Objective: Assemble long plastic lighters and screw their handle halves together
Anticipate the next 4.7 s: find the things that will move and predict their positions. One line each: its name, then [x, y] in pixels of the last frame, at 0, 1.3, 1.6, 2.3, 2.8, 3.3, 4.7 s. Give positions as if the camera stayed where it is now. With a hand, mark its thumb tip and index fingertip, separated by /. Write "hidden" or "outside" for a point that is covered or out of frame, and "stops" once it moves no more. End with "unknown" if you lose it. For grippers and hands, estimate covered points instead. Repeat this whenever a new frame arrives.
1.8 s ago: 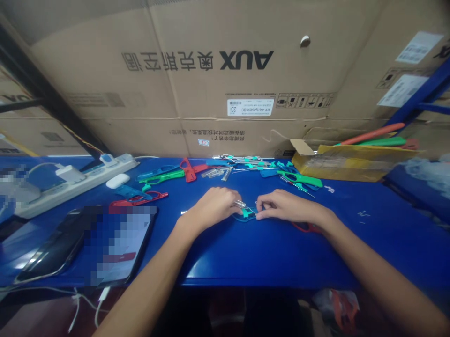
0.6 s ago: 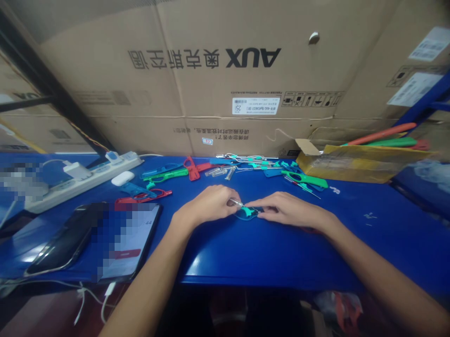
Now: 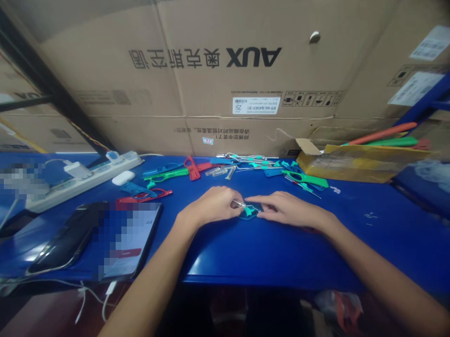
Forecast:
left hand: [239, 209]/[241, 209] [249, 208]/[245, 209] [250, 208]/[245, 209] [251, 205]/[244, 205] [244, 205]/[246, 208] [240, 203]/[244, 206] [247, 201]/[245, 204]
right hand: [259, 214]/[243, 201] [258, 216]/[251, 209] [257, 215]/[258, 208] [256, 214]/[259, 210] [257, 215]/[255, 206] stops

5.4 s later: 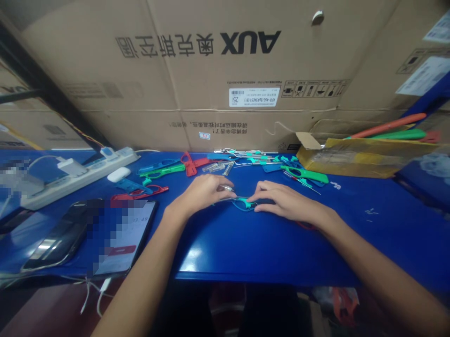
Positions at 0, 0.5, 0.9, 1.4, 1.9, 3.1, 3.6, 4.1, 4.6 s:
clear lighter gas tank: [228, 188] [224, 194] [225, 195] [229, 187] [238, 180] [250, 186] [250, 187] [251, 190] [251, 186]
left hand: [235, 197]/[234, 191] [228, 199]/[230, 201] [229, 200]/[230, 200] [238, 193]/[233, 180] [240, 180]/[243, 181] [250, 189]/[253, 187] [250, 189]/[254, 187] [251, 192]/[254, 188] [249, 189]/[254, 183]
right hand: [255, 210]/[247, 205] [254, 211]/[247, 204] [258, 199]/[252, 193] [259, 195]/[255, 196] [258, 188]/[258, 192] [256, 183]/[254, 187] [257, 183]/[257, 188] [258, 186]/[257, 193] [257, 184]/[255, 189]

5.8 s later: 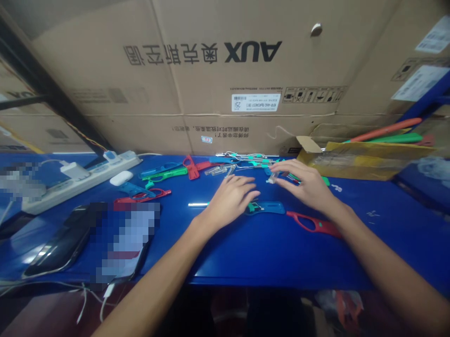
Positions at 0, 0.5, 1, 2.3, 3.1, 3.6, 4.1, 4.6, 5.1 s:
clear lighter gas tank: [273, 178] [268, 198] [267, 197] [266, 197] [263, 199] stops
left hand: [262, 196]/[261, 184] [253, 199]/[252, 200] [251, 197]/[254, 199] [252, 197]/[254, 203] [250, 197]/[251, 202] [249, 197]/[251, 202] [249, 199]/[251, 203] stops
right hand: [275, 181]/[271, 178] [268, 205]/[270, 201] [266, 202]/[268, 201] [265, 202]/[267, 201] [262, 204]/[265, 204] [260, 204]/[264, 203] [261, 204]/[263, 203] [259, 206]/[263, 206] [258, 205]/[256, 205]

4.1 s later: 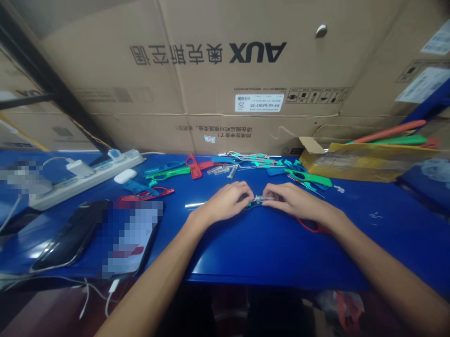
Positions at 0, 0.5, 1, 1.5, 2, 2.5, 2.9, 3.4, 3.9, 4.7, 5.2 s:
left hand: [251, 198]/[252, 203] [251, 200]/[252, 204] [251, 201]/[251, 204] [243, 207]/[243, 197] [243, 211]/[242, 202] [242, 210]/[244, 201] [243, 210]/[244, 201] [243, 209]/[244, 200] [249, 206]/[248, 194] [252, 195]/[253, 195] [252, 216]/[249, 199]
right hand: [263, 203]/[265, 203] [261, 205]/[265, 205] [260, 205]/[258, 204] [260, 200]/[256, 198] [261, 200]/[254, 197] [262, 199]/[256, 198] [262, 199]/[256, 200] [261, 198]/[259, 197] [262, 195]/[258, 194] [261, 195]/[257, 193] [262, 191]/[256, 190]

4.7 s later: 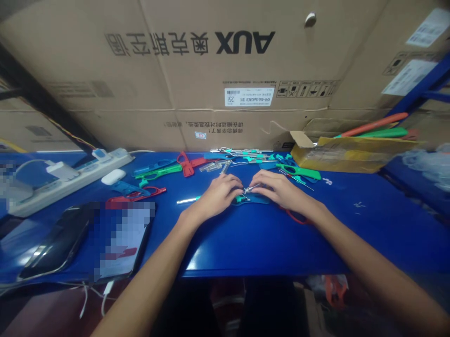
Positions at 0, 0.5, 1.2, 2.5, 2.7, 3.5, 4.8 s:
blue lighter body with green trigger and metal nozzle: [240, 199] [239, 198] [244, 219] stops
clear lighter gas tank: [250, 190] [252, 189] [258, 212] [261, 212] [259, 212] [257, 212] [255, 214]
left hand: [245, 192]/[245, 192] [245, 212]/[242, 195] [246, 223]/[249, 218] [247, 221]/[244, 220] [245, 221]/[245, 220] [243, 222]/[249, 215] [243, 222]/[248, 217]
right hand: [253, 191]/[249, 190] [254, 187]/[248, 187] [260, 211]/[253, 212] stops

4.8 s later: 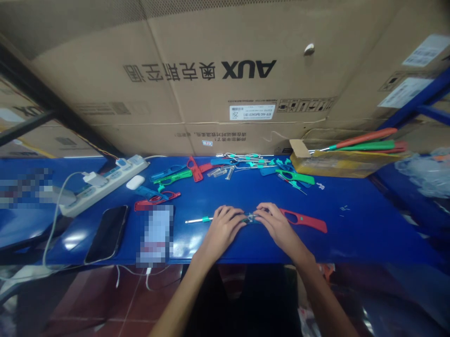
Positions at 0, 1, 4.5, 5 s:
blue lighter handle half: [268, 170] [268, 170] [264, 164] [237, 177]
left hand: [245, 223]/[249, 218] [244, 222]/[249, 220] [260, 170]/[261, 169] [239, 190]/[233, 194]

